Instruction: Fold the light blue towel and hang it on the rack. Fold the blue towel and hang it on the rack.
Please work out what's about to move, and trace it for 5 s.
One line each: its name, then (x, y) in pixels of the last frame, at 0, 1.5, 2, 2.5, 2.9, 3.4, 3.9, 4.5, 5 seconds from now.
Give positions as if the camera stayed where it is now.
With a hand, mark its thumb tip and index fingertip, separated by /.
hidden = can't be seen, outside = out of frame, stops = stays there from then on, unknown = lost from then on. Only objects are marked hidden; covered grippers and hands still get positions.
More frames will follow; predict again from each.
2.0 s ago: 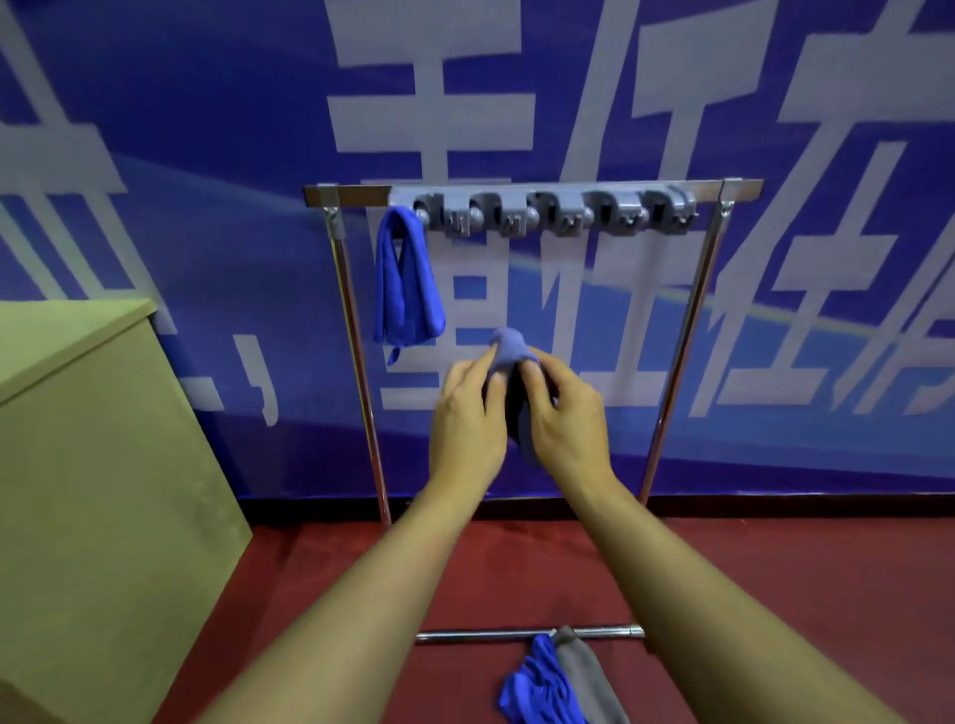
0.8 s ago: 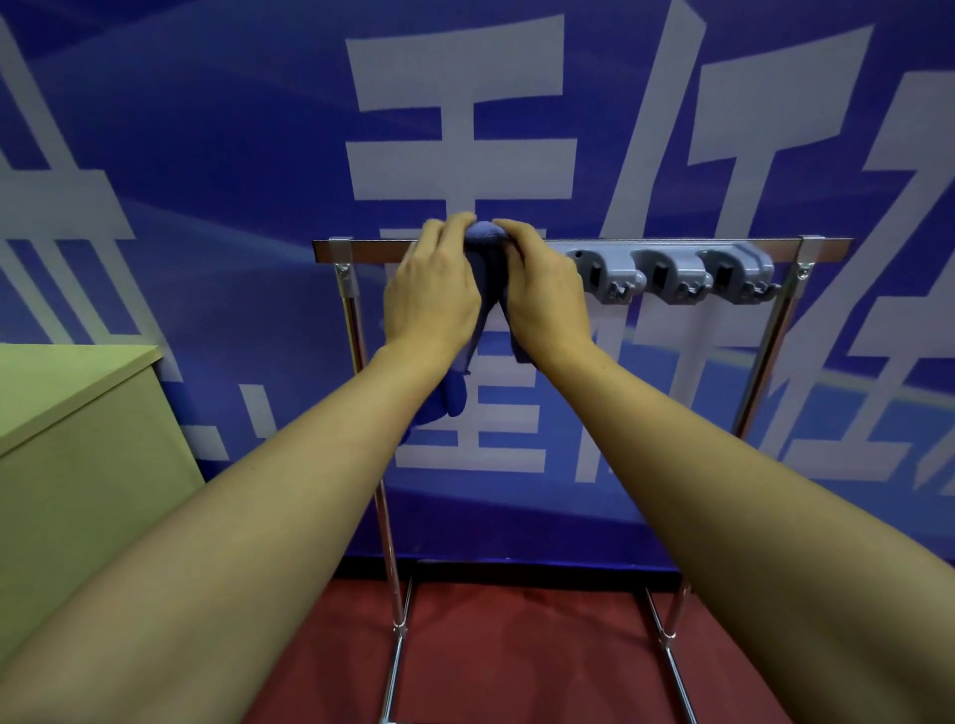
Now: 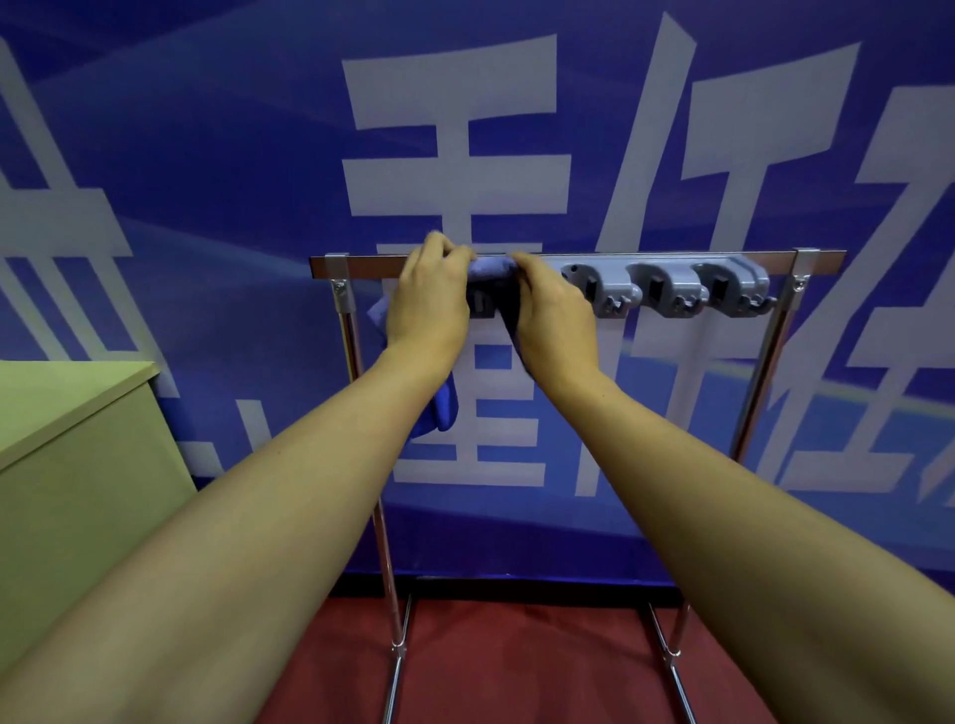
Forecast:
light blue-gray towel: (495, 281) (485, 335) (487, 404) stops
left hand: (448, 281)/(463, 257) (460, 326)/(463, 317) (475, 503)/(473, 466) outside/(538, 720) outside outside outside outside outside
right hand: (521, 284)/(511, 258) (504, 324)/(498, 304) (560, 519)/(553, 479) outside/(592, 722) outside outside outside outside outside

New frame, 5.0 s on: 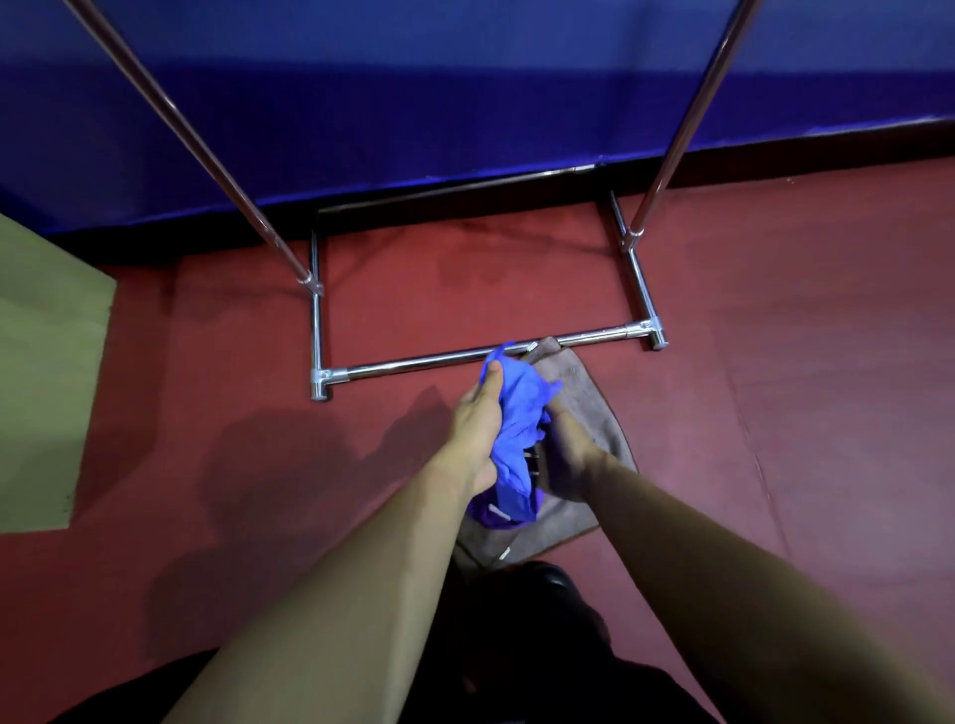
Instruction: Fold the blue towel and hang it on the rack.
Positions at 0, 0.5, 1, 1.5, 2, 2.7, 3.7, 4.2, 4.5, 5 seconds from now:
blue towel: (518, 425) (474, 433) (303, 699) outside (426, 681) (422, 614) (418, 518) (427, 505) (413, 494) (398, 464)
left hand: (504, 365)/(523, 380) (524, 255)/(554, 301) unknown
right hand: (528, 390)/(493, 419) (610, 237)/(549, 257) outside/(314, 615) unknown

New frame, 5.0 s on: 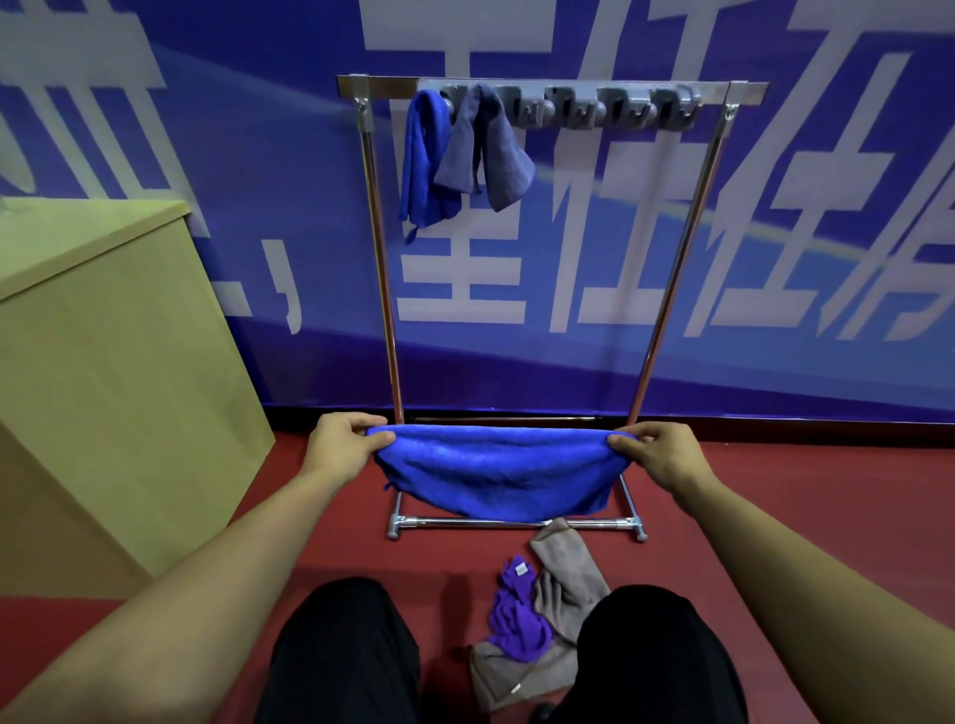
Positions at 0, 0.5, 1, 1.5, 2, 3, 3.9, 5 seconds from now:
blue towel: (501, 472) (503, 450) (501, 469) (499, 460) (502, 466) (496, 475) (500, 459) (492, 440)
left hand: (389, 437)/(381, 424) (384, 416)/(384, 419) (382, 407)/(376, 412) (404, 448)/(408, 432) (397, 463)/(396, 450) (379, 461)/(379, 452) (367, 450)/(395, 448) (521, 374)/(501, 309)
right hand: (612, 440)/(613, 439) (625, 411)/(625, 421) (614, 405)/(627, 407) (601, 424)/(592, 430) (618, 440)/(599, 432) (608, 466)/(607, 465) (628, 446)/(598, 451) (528, 434)/(561, 418)

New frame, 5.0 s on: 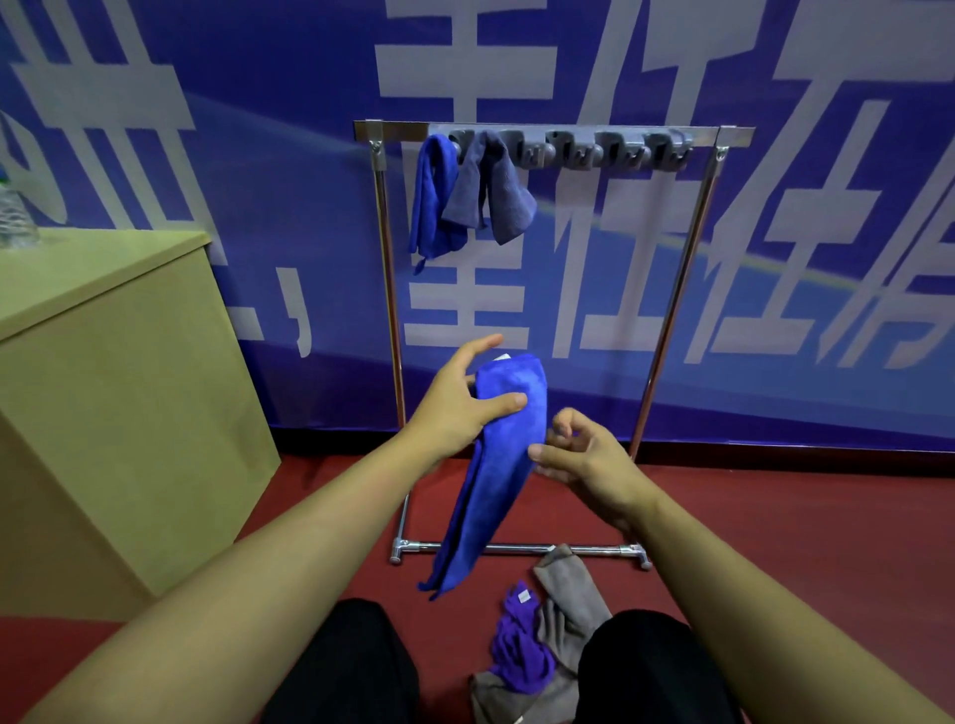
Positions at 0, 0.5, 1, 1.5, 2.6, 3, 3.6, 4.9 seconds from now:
blue towel: (494, 463) (511, 479) (488, 458) (485, 494) (517, 411) (555, 305) (556, 192) (540, 198)
left hand: (522, 400)/(504, 338) (484, 375)/(500, 388) (486, 403)/(499, 429) (493, 406)/(502, 429) (499, 383)/(503, 363) (545, 254)/(552, 258) (546, 119)/(556, 135) (524, 172)/(532, 150)
right hand: (529, 458)/(561, 442) (505, 438)/(503, 389) (534, 443)/(537, 407) (514, 445)/(520, 418) (534, 379)/(535, 360) (575, 250)/(564, 247) (584, 116)/(572, 117) (562, 146)/(552, 146)

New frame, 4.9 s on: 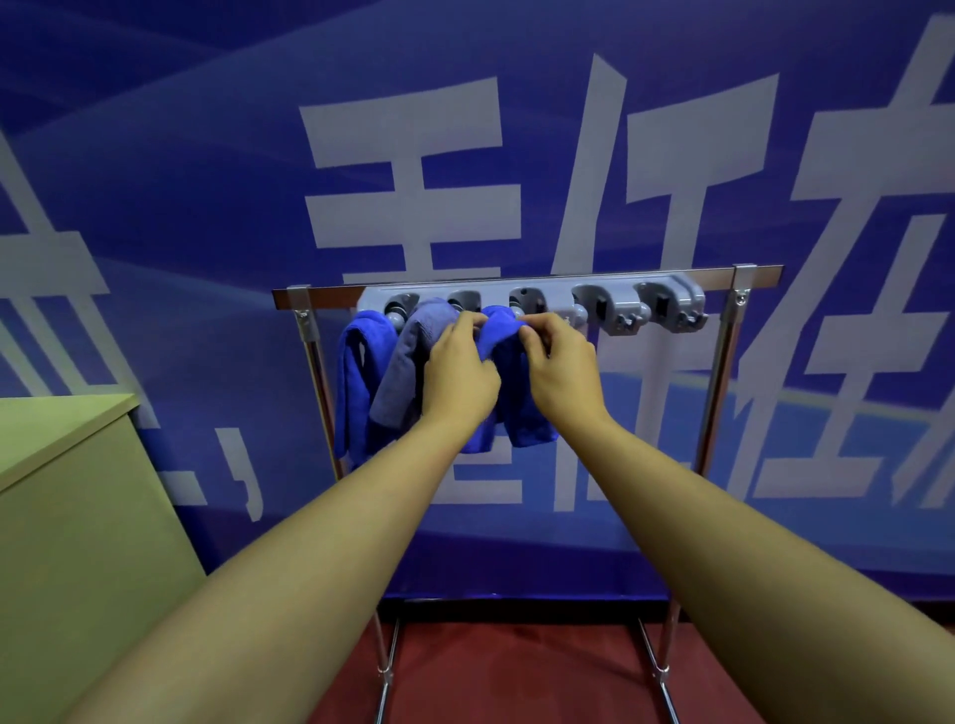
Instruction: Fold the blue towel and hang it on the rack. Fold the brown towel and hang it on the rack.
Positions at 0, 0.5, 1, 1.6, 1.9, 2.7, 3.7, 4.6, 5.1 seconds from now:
blue towel: (510, 373) (512, 400) (510, 384) stops
left hand: (482, 357)/(491, 326) (493, 331)/(487, 311) (482, 333)/(476, 312) (461, 527)/(480, 530) (520, 707)/(533, 704) outside outside outside outside
right hand: (530, 325)/(518, 320) (515, 330)/(504, 317) (528, 328)/(517, 313) (554, 519)/(530, 515) (595, 712)/(576, 703) outside outside outside outside

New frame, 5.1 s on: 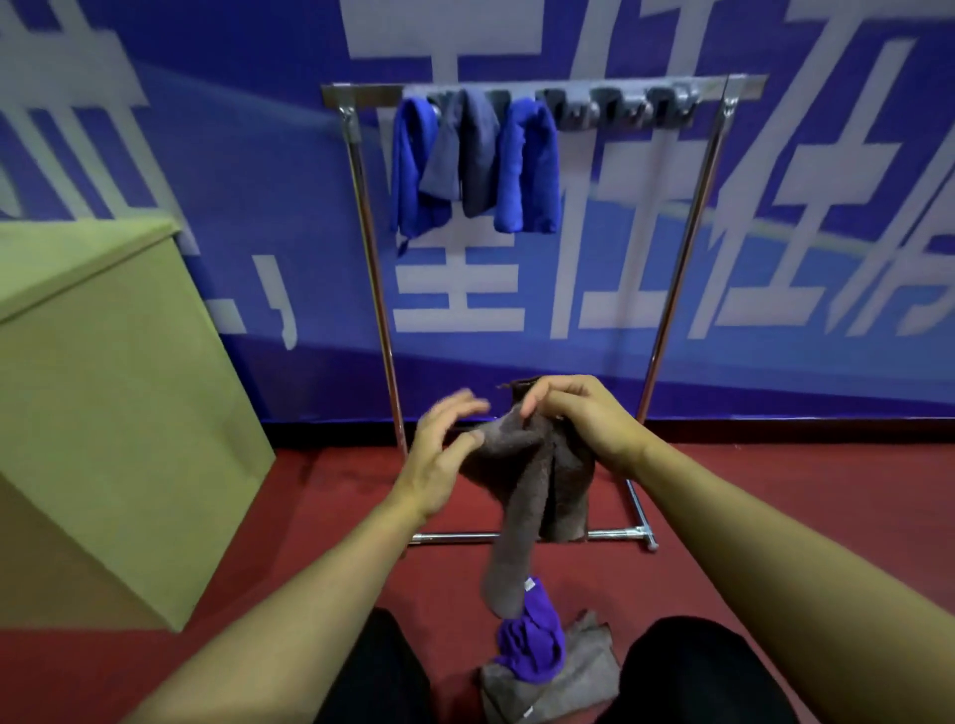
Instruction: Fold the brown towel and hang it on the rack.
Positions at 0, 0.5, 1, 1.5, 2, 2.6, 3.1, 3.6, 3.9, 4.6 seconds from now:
brown towel: (528, 478) (539, 483) (525, 483) (480, 474) (477, 521) (476, 529) (497, 503) (503, 499) (506, 482) (512, 495)
left hand: (480, 434)/(486, 403) (515, 447)/(519, 400) (528, 410)/(538, 367) (437, 412)/(437, 370) (433, 430)/(435, 389) (409, 480)/(409, 448) (398, 467)/(406, 458) (415, 464)/(410, 464) (413, 445)/(405, 464) (396, 451)/(403, 442)
right hand: (541, 410)/(522, 418) (576, 403)/(561, 368) (526, 467)/(500, 495) (534, 498)/(542, 477) (530, 556)/(526, 528) (549, 512)/(557, 467) (583, 477)/(586, 452) (591, 461)/(596, 469) (595, 436)/(605, 452) (626, 452)/(600, 461)

